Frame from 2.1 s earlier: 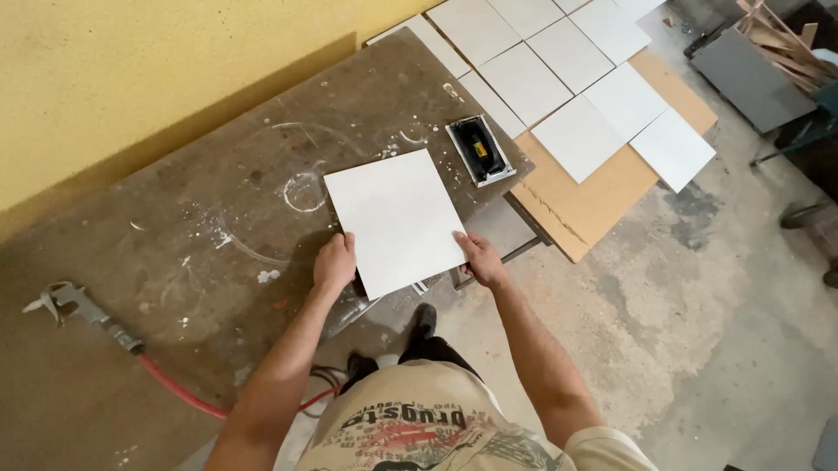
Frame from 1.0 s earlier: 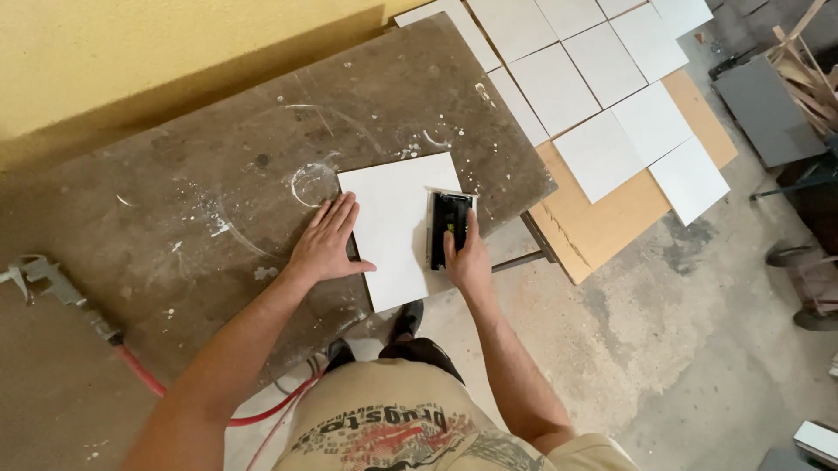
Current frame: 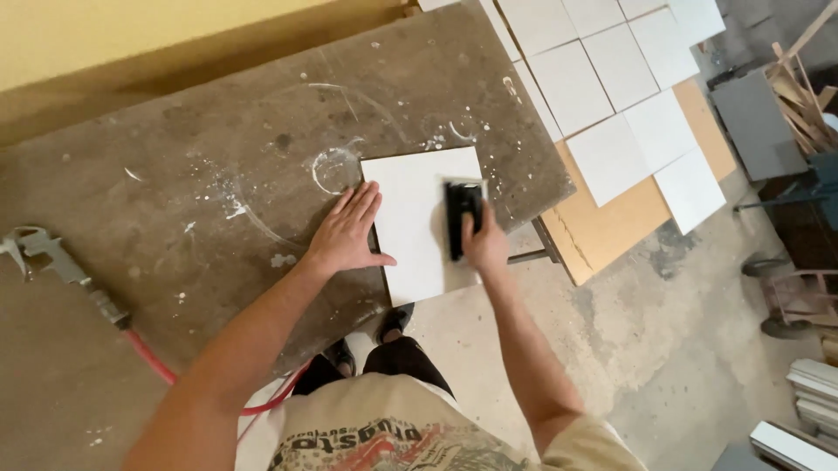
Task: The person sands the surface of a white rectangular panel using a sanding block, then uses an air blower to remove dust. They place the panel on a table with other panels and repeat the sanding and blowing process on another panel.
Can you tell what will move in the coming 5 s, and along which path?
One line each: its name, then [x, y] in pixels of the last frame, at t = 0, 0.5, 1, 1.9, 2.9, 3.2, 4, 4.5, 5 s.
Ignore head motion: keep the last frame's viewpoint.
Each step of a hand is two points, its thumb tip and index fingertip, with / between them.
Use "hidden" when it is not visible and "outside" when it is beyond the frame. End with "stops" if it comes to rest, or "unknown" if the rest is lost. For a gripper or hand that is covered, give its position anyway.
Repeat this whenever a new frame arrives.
black sanding block: [465, 217] [465, 169] [436, 202] [419, 264] [467, 197] [475, 194] [470, 182] [443, 212] [439, 256]
right hand: [465, 218]/[479, 203] [467, 164]/[481, 151] [437, 200]/[452, 184] [420, 271]/[432, 245] [468, 194]/[482, 176] [477, 196]/[490, 181] [471, 180]/[485, 165] [444, 212]/[458, 193] [439, 265]/[449, 238]

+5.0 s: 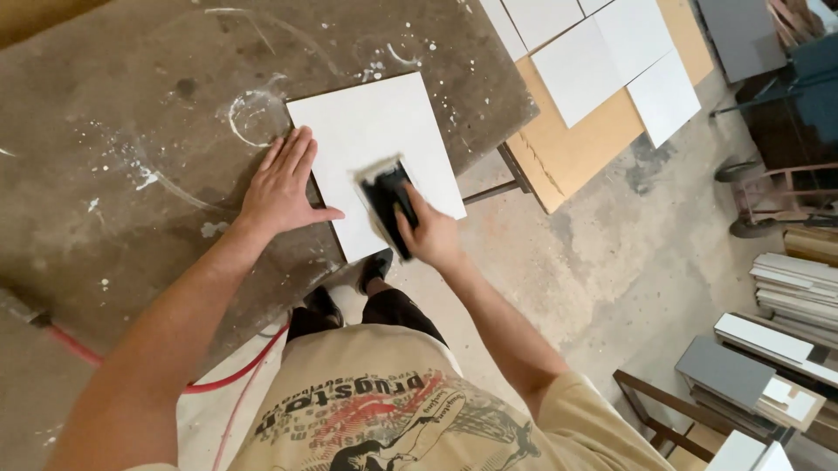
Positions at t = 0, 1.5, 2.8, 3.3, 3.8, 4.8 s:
black sanding block: [392, 207] [494, 94] [509, 105] [500, 103] [434, 202] [390, 177]
left hand: [343, 221]/[314, 145] [339, 203]/[310, 137] [377, 244]/[392, 256] [340, 215]/[318, 172] [340, 224]/[310, 145] [344, 219]/[308, 144]
right hand: [395, 215]/[402, 185] [493, 83]/[510, 65] [334, 111]/[324, 96] [484, 105]/[516, 84] [431, 204]/[447, 192] [395, 178]/[410, 154]

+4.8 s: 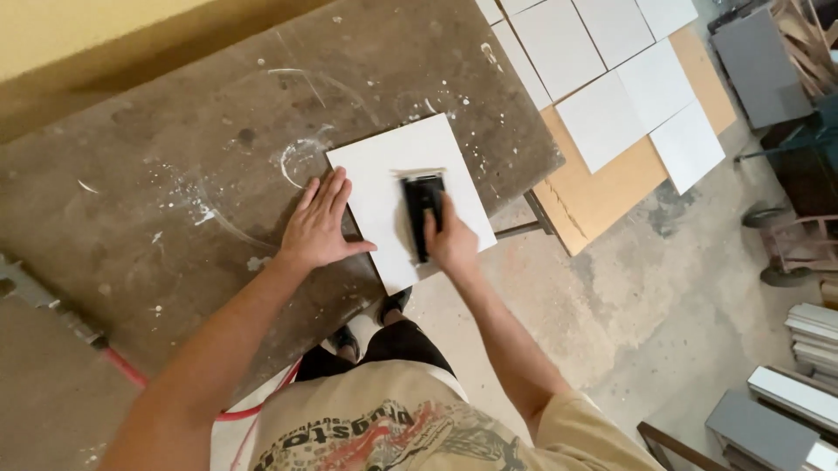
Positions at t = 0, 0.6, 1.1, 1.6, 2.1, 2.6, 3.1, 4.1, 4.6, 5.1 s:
black sanding block: [424, 216] [426, 133] [394, 194] [444, 238] [475, 221] [431, 224] [441, 256] [435, 204] [445, 261] [503, 110]
right hand: [426, 216]/[442, 193] [426, 131]/[442, 112] [396, 197]/[408, 172] [447, 244]/[457, 218] [478, 225]/[489, 202] [432, 232]/[444, 202] [446, 266]/[451, 236] [437, 204]/[448, 179] [447, 266]/[453, 238] [510, 100]/[519, 82]

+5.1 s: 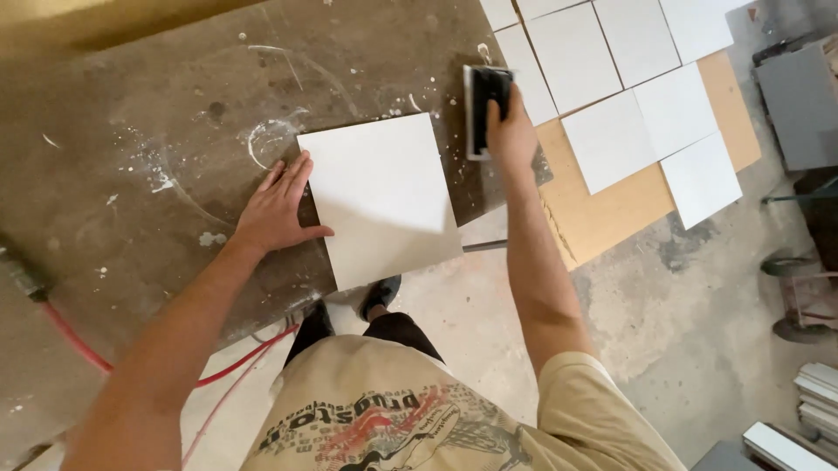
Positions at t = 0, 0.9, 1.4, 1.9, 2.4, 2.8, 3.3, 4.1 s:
white rectangular panel: [380, 199] [366, 213] [366, 213] [373, 213] [378, 209] [379, 207] [381, 205] [376, 198]
black sanding block: [490, 113] [514, 135] stops
metal air blow gun with red hose: [7, 255] [131, 210] [404, 335] [401, 318] [392, 286] [389, 269] [430, 256] [459, 231]
left hand: [334, 233]/[309, 159] [180, 243]/[158, 237] [348, 283]/[352, 279] [376, 238]/[365, 184] [384, 271]/[389, 219] [367, 193]/[343, 141] [412, 255]/[420, 196] [441, 189]/[433, 131]
right hand: [496, 102]/[509, 85] [295, 286]/[306, 260] [400, 303]/[404, 305] [385, 292]/[400, 320] [376, 269]/[395, 294] [374, 250]/[393, 278] [417, 236]/[426, 265] [440, 217]/[448, 247]

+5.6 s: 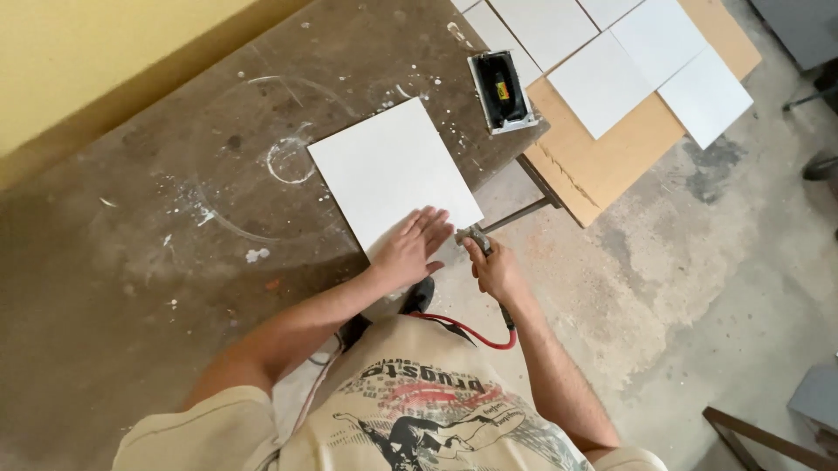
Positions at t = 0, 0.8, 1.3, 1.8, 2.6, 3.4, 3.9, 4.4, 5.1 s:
white rectangular panel: [395, 187] [387, 185] [388, 192] [388, 192] [349, 238] outside outside outside outside
metal air blow gun with red hose: [482, 247] [462, 236] [367, 226] [112, 258] [151, 256] stops
left hand: [445, 267]/[451, 225] [459, 172]/[438, 127] [377, 291]/[380, 300] [181, 280]/[191, 301] [284, 392]/[298, 365] outside outside outside outside
right hand: [461, 239]/[470, 263] [444, 228]/[454, 251] [371, 203]/[341, 215] [477, 206]/[482, 212] [438, 250]/[428, 230] outside outside outside outside

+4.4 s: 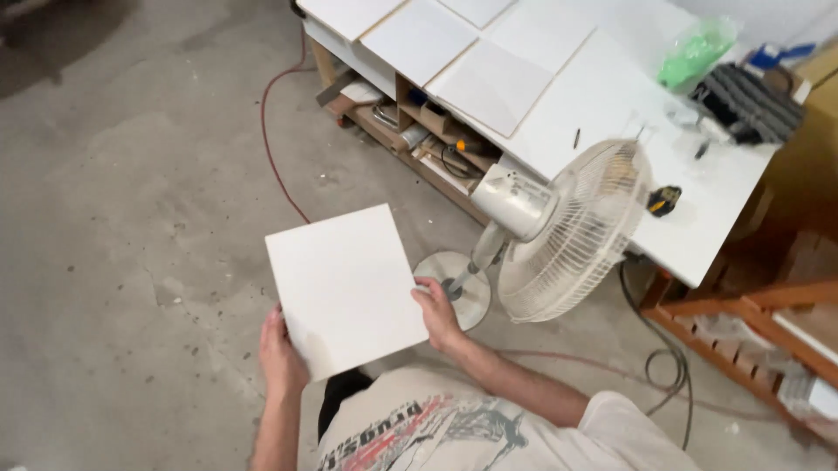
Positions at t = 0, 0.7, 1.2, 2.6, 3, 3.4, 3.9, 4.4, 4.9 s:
white rectangular panel: [347, 290] [394, 49] outside hidden hidden hidden hidden hidden hidden
left hand: [275, 316]/[287, 303] [350, 15]/[349, 30] outside [353, 132]/[356, 126] [340, 330]/[373, 356] outside outside outside outside
right hand: [414, 292]/[413, 283] [431, 98]/[432, 99] outside/[507, 9] [387, 170]/[368, 162] [325, 337]/[369, 330] outside outside outside outside

